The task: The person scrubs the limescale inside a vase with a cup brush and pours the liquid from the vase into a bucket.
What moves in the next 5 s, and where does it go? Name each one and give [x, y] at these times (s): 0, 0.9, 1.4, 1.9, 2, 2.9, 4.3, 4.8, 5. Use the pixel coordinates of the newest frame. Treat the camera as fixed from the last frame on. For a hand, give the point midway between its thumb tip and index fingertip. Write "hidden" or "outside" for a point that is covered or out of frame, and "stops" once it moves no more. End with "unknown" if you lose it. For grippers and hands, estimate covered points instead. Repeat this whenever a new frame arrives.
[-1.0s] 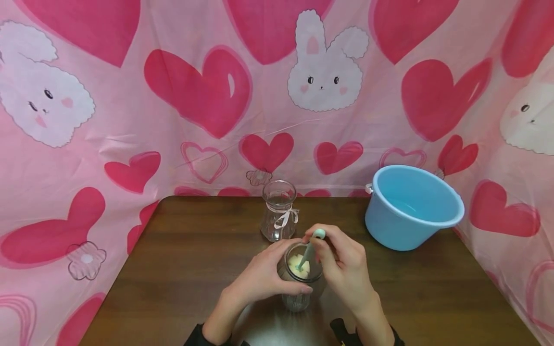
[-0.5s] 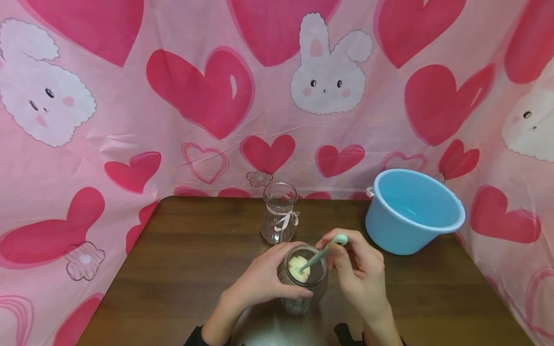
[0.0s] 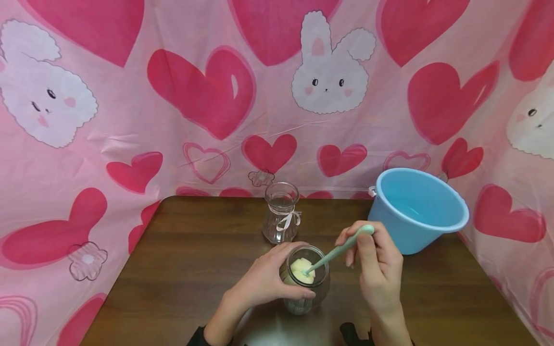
green-handled sponge cup brush: [325, 259] [310, 263] [319, 262] [319, 259] [316, 257] [388, 231] [412, 320] [414, 325] [415, 325]
right hand: [349, 235] [311, 240] [321, 238] [321, 240] [315, 241] [428, 197] [370, 282] [373, 286] [373, 286]

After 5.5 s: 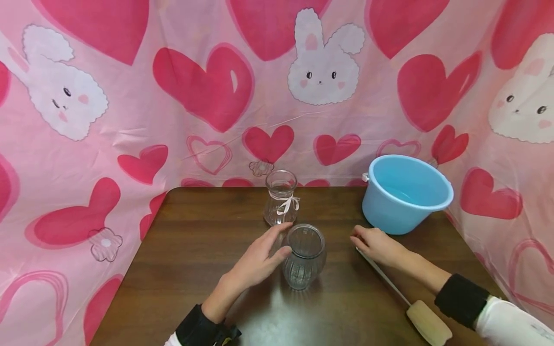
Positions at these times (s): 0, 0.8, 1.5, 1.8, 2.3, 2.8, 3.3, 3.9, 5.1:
gray ribbed glass vase: [303, 257] [302, 258] [307, 259] [341, 244] [419, 227] [477, 227] [494, 192] [499, 182] [506, 171]
left hand: [289, 236] [244, 241] [249, 246] [250, 247] [250, 247] [248, 249] [249, 252] [249, 254] [250, 256]
right hand: [349, 243] [306, 250] [307, 253] [339, 240] [422, 221] [479, 211] [495, 174] [467, 181] [464, 190]

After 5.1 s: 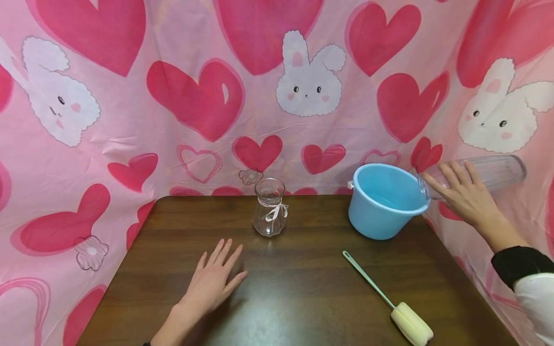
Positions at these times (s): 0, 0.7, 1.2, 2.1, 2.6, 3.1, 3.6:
gray ribbed glass vase: [474, 177] [462, 197] [437, 223] [346, 225] [324, 209] [322, 202] [320, 202]
right hand: [438, 195] [454, 188] [440, 206] [346, 217] [325, 198] [322, 192] [321, 191]

